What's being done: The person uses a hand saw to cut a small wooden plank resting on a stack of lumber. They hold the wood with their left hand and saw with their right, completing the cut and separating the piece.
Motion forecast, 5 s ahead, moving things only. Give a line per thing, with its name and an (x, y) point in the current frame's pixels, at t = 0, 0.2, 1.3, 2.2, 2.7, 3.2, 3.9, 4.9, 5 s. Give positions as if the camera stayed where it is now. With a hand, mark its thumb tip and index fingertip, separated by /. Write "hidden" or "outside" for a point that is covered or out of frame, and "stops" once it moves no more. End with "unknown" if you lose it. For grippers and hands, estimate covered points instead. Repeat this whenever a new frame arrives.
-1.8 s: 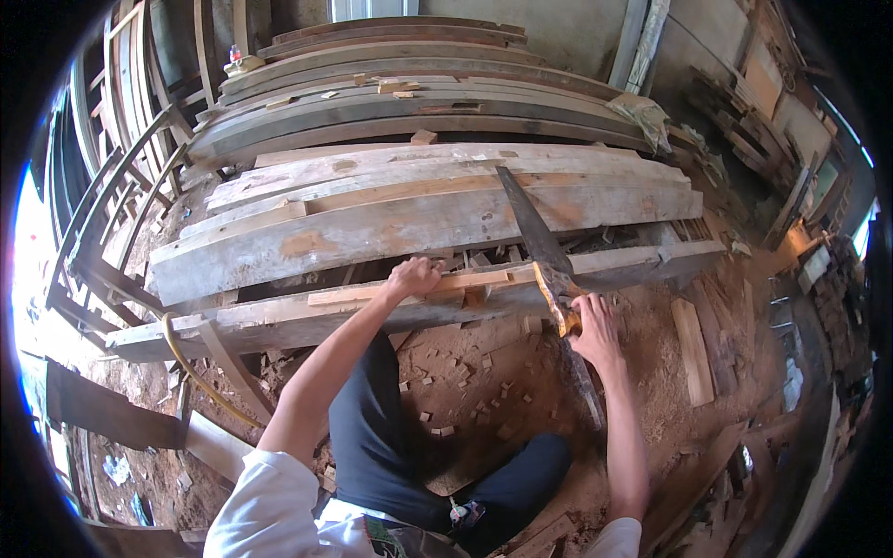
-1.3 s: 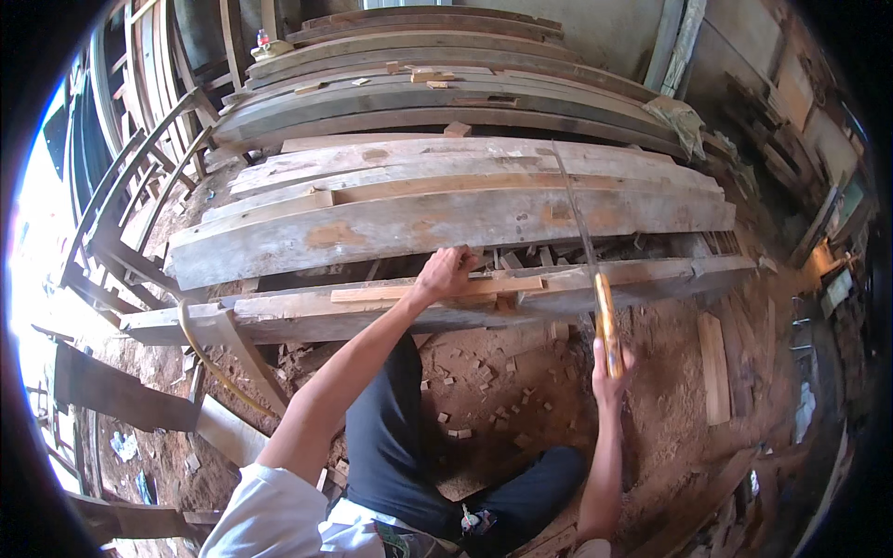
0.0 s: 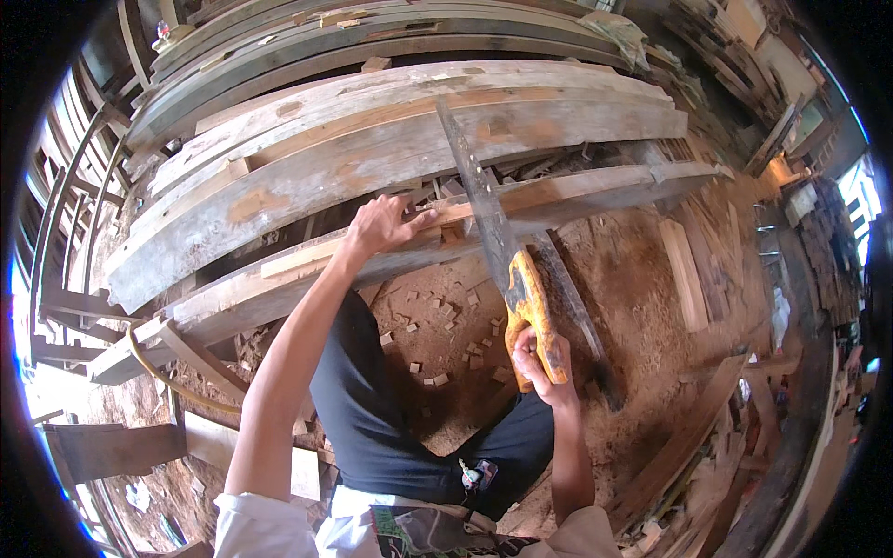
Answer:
hand saw with orange handle: (502, 251) (501, 246) (492, 244) (481, 241) (484, 253) (485, 254) (487, 247) (493, 270) (500, 253)
left hand: (437, 215)/(405, 209) (440, 221)/(405, 212) (436, 228)/(404, 215) (428, 228)/(413, 207) (396, 221)/(427, 204) (403, 216)/(417, 196) (402, 212)/(401, 197) (429, 218)/(421, 203) (429, 217)/(424, 199)
right hand: (516, 352)/(520, 349) (523, 351)/(530, 353) (498, 366)/(509, 370) (489, 366)/(498, 375) (490, 358)/(498, 365) (493, 352)/(502, 352) (502, 353)/(510, 352) (490, 364)/(503, 377) (500, 364)/(508, 377)

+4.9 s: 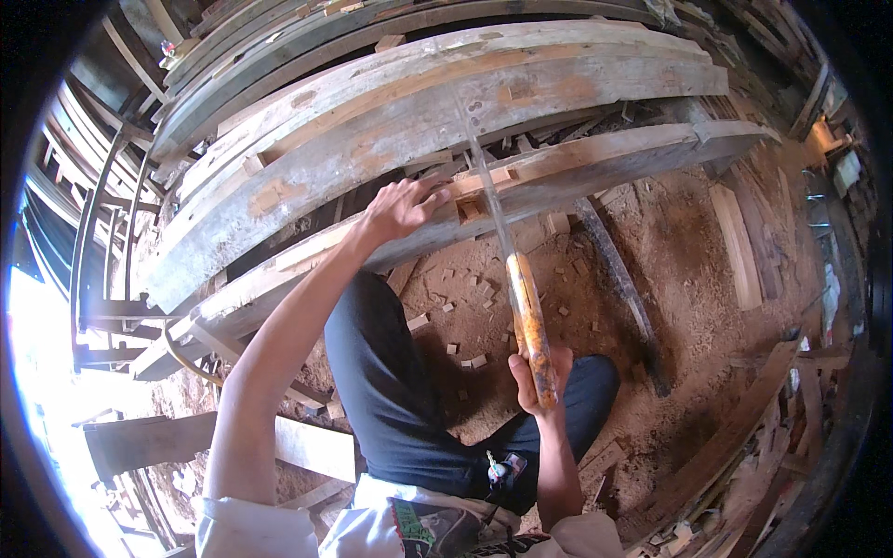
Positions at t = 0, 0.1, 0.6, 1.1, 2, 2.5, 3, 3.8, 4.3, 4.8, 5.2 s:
hand saw with orange handle: (508, 248) (513, 229) (509, 224) (494, 226) (503, 241) (513, 241) (512, 256) (518, 268) (516, 254) (534, 260) (529, 255)
left hand: (446, 194)/(440, 177) (446, 193)/(443, 174) (450, 194)/(435, 186) (442, 206)/(425, 181) (452, 233)/(421, 184) (451, 229)/(421, 185) (447, 228)/(419, 185) (435, 211)/(431, 177) (457, 238)/(429, 180) (449, 203)/(433, 176) (448, 194)/(437, 183)
right hand: (512, 354)/(528, 368) (522, 354)/(532, 368) (527, 344)/(534, 357) (518, 347)/(531, 363) (524, 361)/(538, 369) (535, 367)/(544, 367) (535, 381)/(550, 389) (530, 394)/(541, 388) (528, 389)/(542, 384) (558, 399)/(576, 392) (550, 396)/(562, 392)

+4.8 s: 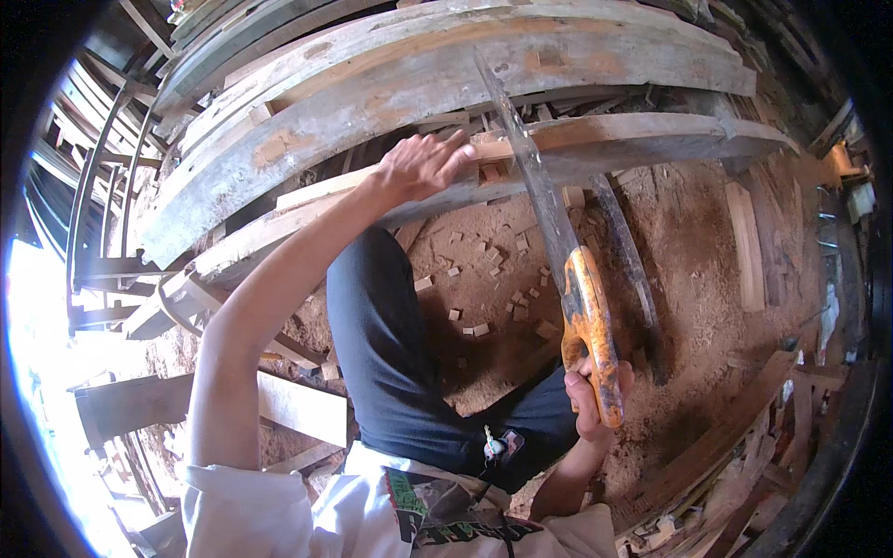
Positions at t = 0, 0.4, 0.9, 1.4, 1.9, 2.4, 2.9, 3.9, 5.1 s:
hand saw with orange handle: (555, 230) (551, 224) (551, 215) (556, 233) (546, 229) (547, 237) (553, 239) (571, 266) (597, 222)
left hand: (468, 163)/(453, 133) (469, 153)/(457, 141) (478, 166)/(459, 134) (479, 159)/(466, 127) (478, 158)/(474, 138) (478, 157)/(468, 138) (479, 154)/(469, 138) (481, 159)/(468, 134) (482, 200)/(463, 157)
right hand: (568, 379)/(587, 374) (560, 375)/(572, 372) (564, 364)/(578, 358) (570, 381)/(583, 376) (551, 376)/(564, 376) (551, 381)/(562, 382) (557, 392)/(567, 383) (580, 417)/(599, 412) (557, 423)/(563, 425)

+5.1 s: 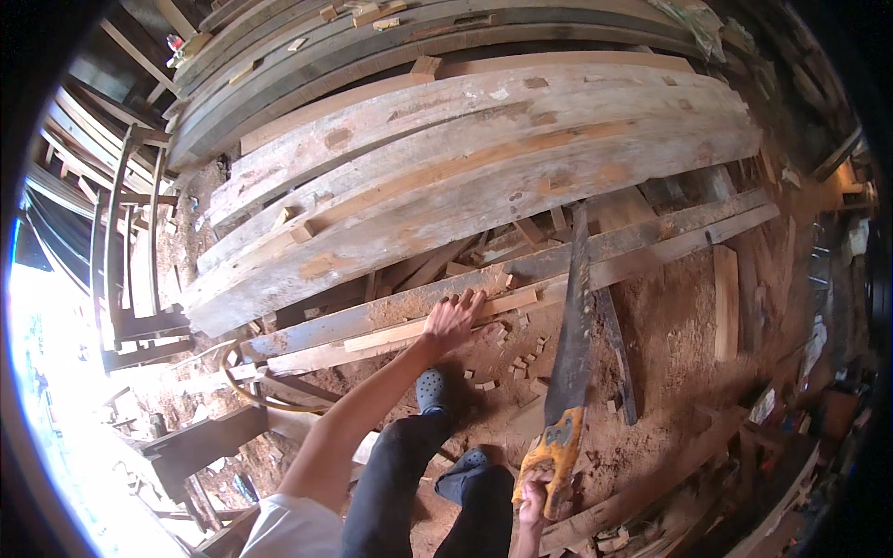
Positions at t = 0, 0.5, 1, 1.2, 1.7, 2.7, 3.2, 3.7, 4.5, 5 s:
hand saw with orange handle: (571, 363) (603, 479) (608, 485) (622, 442) (655, 470) outside hidden outside (602, 516) (568, 384)
left hand: (494, 330)/(480, 288) (338, 467)/(338, 448) (284, 504)/(284, 492) (274, 467)/(277, 457) (264, 479)/(270, 474) (251, 491)/(260, 479) (540, 439)/(533, 425) (298, 461)/(299, 456) (128, 546)/(139, 535) (479, 264)/(467, 263)
right hand: (527, 485)/(532, 484) outside outside (589, 554)/(602, 549) outside outside unknown

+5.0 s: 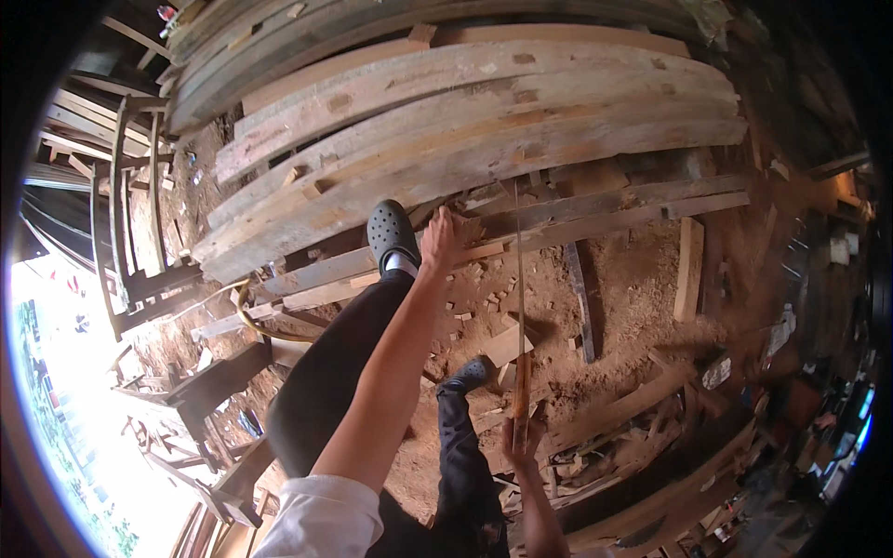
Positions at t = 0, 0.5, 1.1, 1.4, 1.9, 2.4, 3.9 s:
hand saw with orange handle: (522, 318) (500, 310) (508, 315) (515, 319) (529, 358) (536, 361) (509, 288)
left hand: (459, 222)/(450, 219) (449, 227)/(446, 240) (449, 230)/(444, 242) (447, 230)/(443, 239) (449, 231)/(444, 236) (452, 233)/(447, 237) (456, 233)/(453, 238)
right hand: (506, 420)/(513, 422) (494, 397)/(495, 392) (509, 400)/(514, 405) (516, 416)/(522, 417) (534, 459)/(541, 454) (540, 458)/(550, 458) (508, 377)/(519, 381)

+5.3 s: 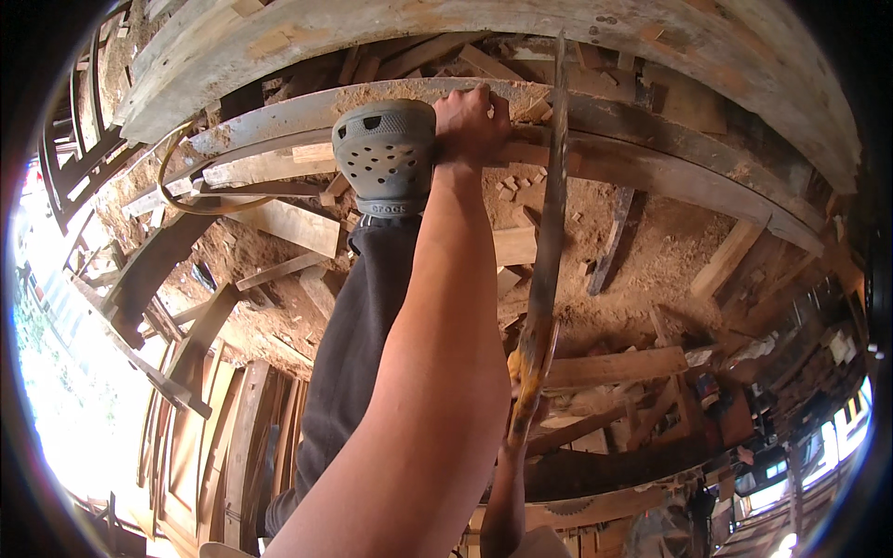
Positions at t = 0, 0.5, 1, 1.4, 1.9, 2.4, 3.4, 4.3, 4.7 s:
hand saw with orange handle: (548, 258) (548, 280) (546, 285) (539, 284) (537, 278) (551, 270) (556, 265) (564, 281) (553, 291)
right hand: (500, 395)/(510, 392) (500, 425)/(517, 421) (501, 421)/(518, 423) (497, 412)/(509, 414) (497, 417)/(508, 416) (508, 417)/(521, 411) (515, 407)/(523, 402) (507, 442)/(518, 438) (517, 443)/(529, 439)

